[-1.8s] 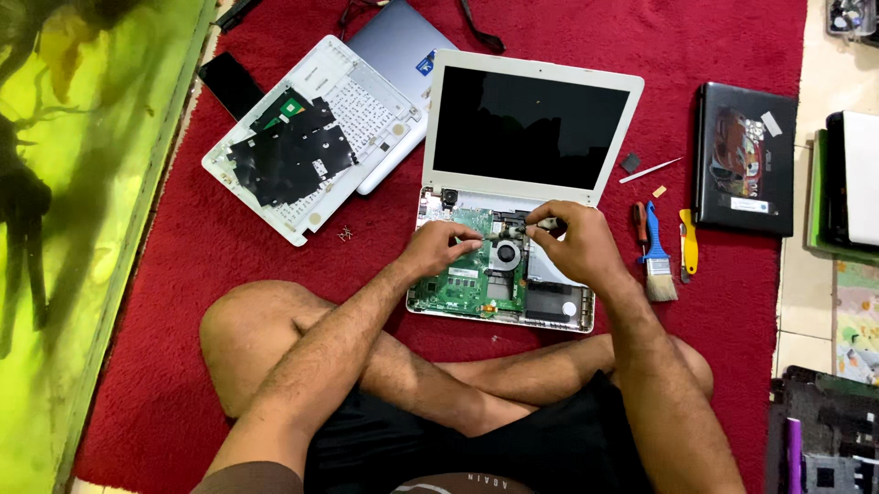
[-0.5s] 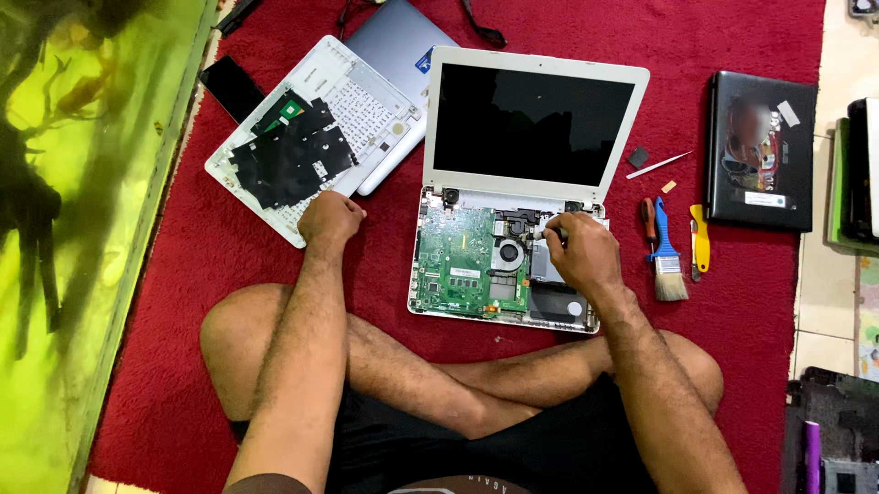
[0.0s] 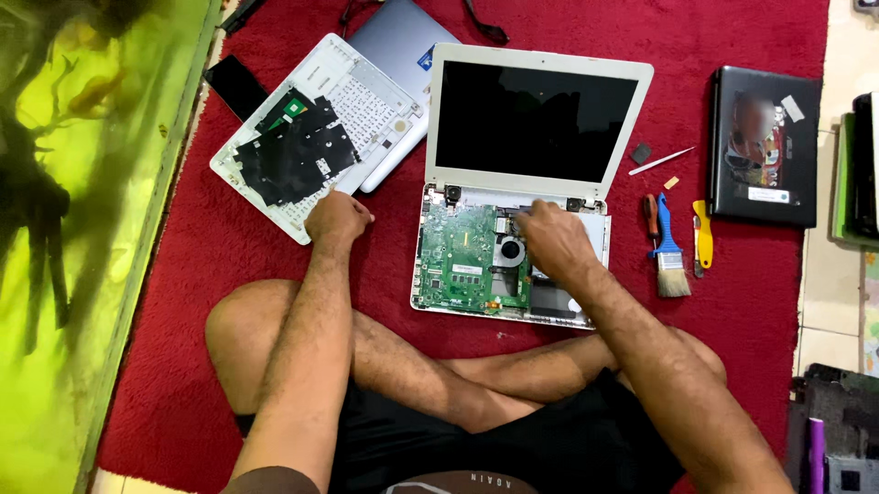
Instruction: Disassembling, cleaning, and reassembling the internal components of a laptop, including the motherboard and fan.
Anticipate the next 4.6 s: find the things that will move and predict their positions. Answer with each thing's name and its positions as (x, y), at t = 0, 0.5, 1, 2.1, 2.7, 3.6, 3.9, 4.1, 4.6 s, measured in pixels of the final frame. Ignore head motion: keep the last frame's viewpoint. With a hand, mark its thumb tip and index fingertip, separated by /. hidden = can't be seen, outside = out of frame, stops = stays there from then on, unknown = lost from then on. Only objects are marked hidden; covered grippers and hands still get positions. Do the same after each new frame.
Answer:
black and silver screwdriver: (523, 211) (527, 208) (523, 210) (533, 216) (541, 219) (546, 224) stops
left hand: (364, 213)/(367, 217) (383, 200)/(379, 204) (434, 219)/(435, 214) (457, 237)/(462, 230) (483, 245)/(487, 241) (479, 244)/(480, 234) stops
right hand: (531, 230)/(523, 227) (538, 223)/(538, 217) (535, 224)/(529, 214) (528, 228)/(531, 213) (528, 231)/(531, 211) (550, 210)/(552, 213) stops

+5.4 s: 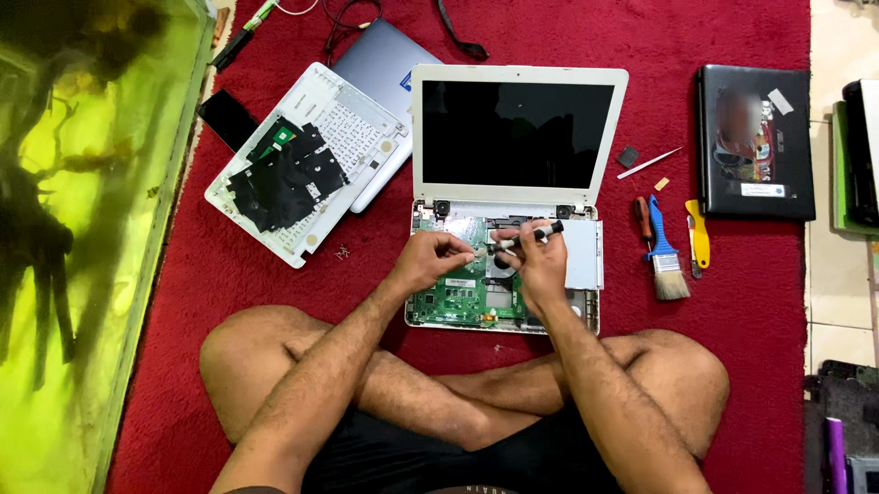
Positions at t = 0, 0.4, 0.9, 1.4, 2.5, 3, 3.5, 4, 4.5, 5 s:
black and silver screwdriver: (530, 236) (538, 232) (516, 256) (522, 256) (510, 255) (519, 256) (578, 244) (497, 239) (501, 249) (487, 217)
laptop cooling fan: (501, 261) (501, 261) (504, 260) (503, 263) (503, 264) (507, 258) (559, 247) stops
left hand: (473, 260)/(473, 250) (455, 242)/(452, 233) (364, 232)/(364, 231) (363, 239)/(357, 242) (480, 254)/(483, 246) (487, 245)/(485, 246) (479, 240)/(482, 236) (415, 261)/(409, 241) (423, 251)/(411, 235) (422, 251)/(412, 234)
right hand: (528, 222)/(532, 226) (548, 217)/(543, 221) (499, 283)/(512, 251) (506, 286)/(524, 253) (496, 287)/(515, 256) (502, 276)/(520, 250) (558, 264)/(580, 241) (500, 252)/(498, 231) (507, 266)/(497, 245) (495, 228)/(493, 218)

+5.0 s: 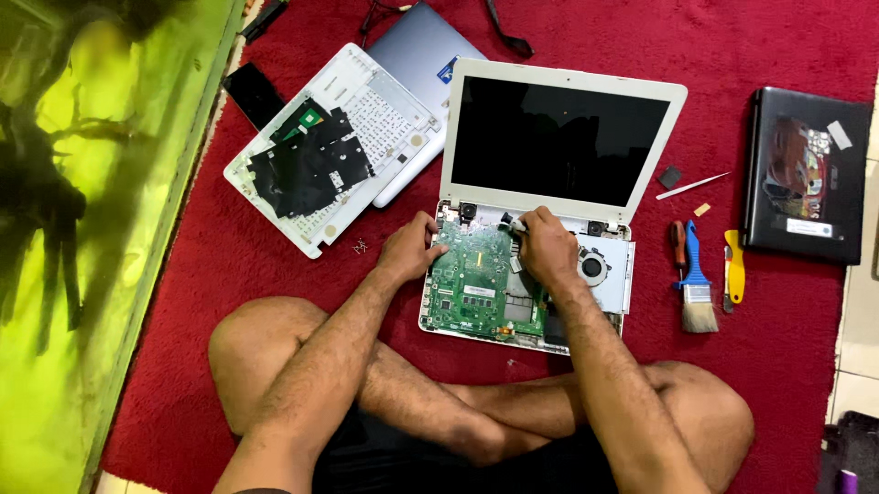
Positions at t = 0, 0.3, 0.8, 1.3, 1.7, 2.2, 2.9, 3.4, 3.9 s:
black and silver screwdriver: (514, 224) (515, 222) (507, 223) (470, 228) (468, 227) (478, 205) (505, 202) (496, 202) (472, 210)
left hand: (444, 253)/(435, 233) (445, 252)/(435, 233) (444, 251)/(435, 232) (454, 243)/(455, 226) (454, 239)/(458, 223) (459, 234)/(460, 214) (461, 225)/(465, 217) (458, 219)/(464, 213) (454, 221)/(456, 214)
right hand: (521, 236)/(520, 225) (527, 236)/(525, 225) (496, 241)/(505, 221) (477, 237)/(471, 224) (476, 232)/(469, 222) (465, 218)/(469, 213) (497, 200)/(508, 198) (482, 210)/(490, 198) (476, 218)/(473, 209)

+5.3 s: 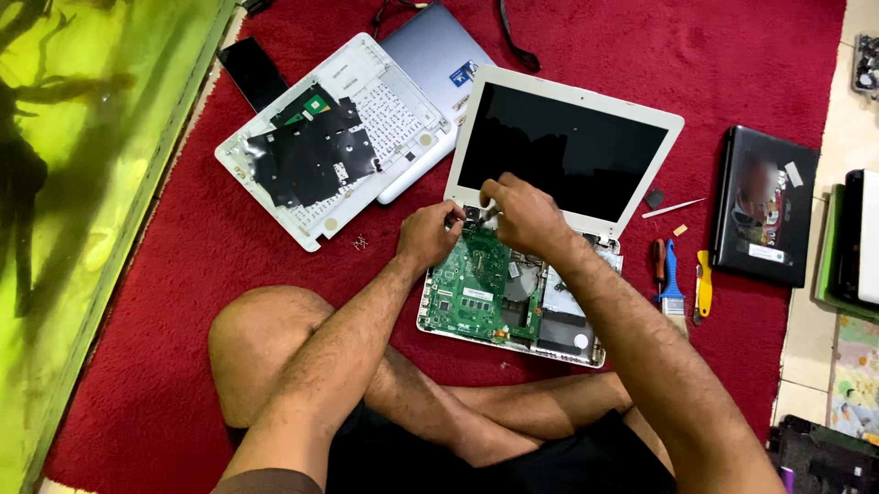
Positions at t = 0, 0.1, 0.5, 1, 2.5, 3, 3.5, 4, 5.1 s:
black and silver screwdriver: (489, 211) (493, 214) (491, 214) (494, 215) (586, 271) (605, 271) (588, 270) (524, 258) (462, 198)
left hand: (460, 226)/(463, 218) (463, 226)/(459, 221) (469, 234)/(472, 225) (464, 235)/(470, 217) (474, 226)/(470, 228) (468, 218)/(460, 223) (376, 227)/(375, 217) (388, 228)/(383, 226) (438, 217)/(459, 193)
right hand: (495, 216)/(486, 205) (488, 225)/(490, 205) (498, 220)/(492, 207) (494, 225)/(493, 208) (568, 271)/(576, 259) (590, 267)/(600, 256) (571, 266)/(579, 255) (530, 258)/(530, 252) (467, 208)/(479, 205)

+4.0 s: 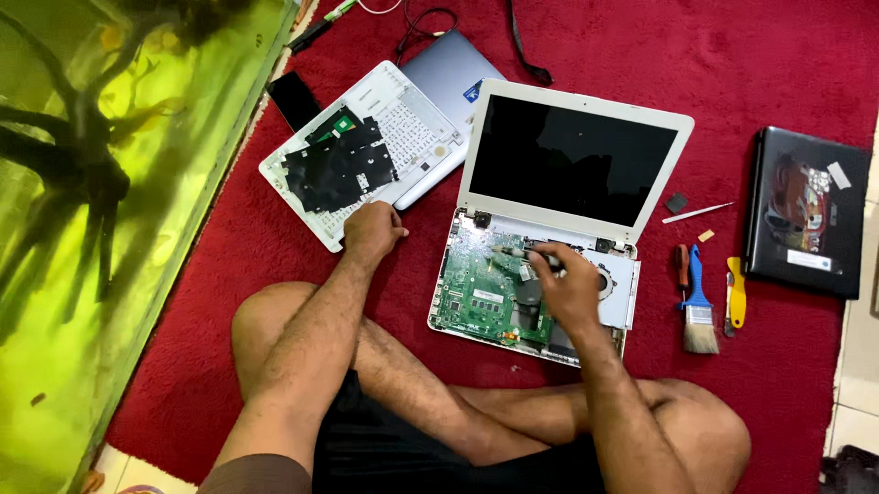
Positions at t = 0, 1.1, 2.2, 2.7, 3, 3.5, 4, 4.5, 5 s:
black and silver screwdriver: (529, 255) (471, 200) (457, 200) (471, 204) (473, 208) (493, 203) (488, 207) (473, 212) (467, 209)
left hand: (405, 231)/(401, 229) (450, 219)/(470, 197) (449, 219)/(463, 200) (456, 219)/(461, 210) (471, 233)/(470, 221) (453, 196)/(449, 202) (399, 212)/(390, 217) (400, 218)/(389, 220) (454, 222)/(457, 215)
right hand: (534, 255)/(535, 250) (474, 208)/(487, 207) (468, 201)/(458, 197) (476, 211)/(470, 199) (476, 208)/(475, 202) (486, 208)/(485, 205) (483, 211)/(484, 210) (474, 215)/(472, 215) (465, 217)/(460, 212)

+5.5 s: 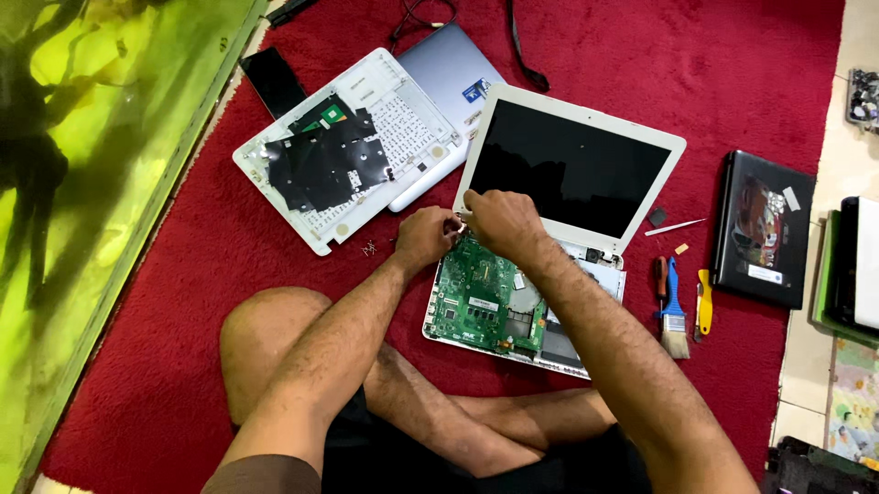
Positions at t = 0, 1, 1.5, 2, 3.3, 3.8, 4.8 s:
black and silver screwdriver: (463, 215) (469, 215) (478, 214) (505, 238) hidden (454, 229) (462, 230)
left hand: (458, 236)/(460, 227) (457, 238)/(461, 228) (461, 237)/(465, 227) (420, 219)/(407, 225) (425, 225)/(426, 218) (445, 248)/(450, 239) (452, 251)/(454, 244)
right hand: (469, 220)/(471, 209) (471, 223)/(469, 215) (479, 221)/(480, 217) (496, 241)/(497, 237) (463, 232)/(466, 239) (467, 236)/(451, 221) (458, 245)/(462, 225)

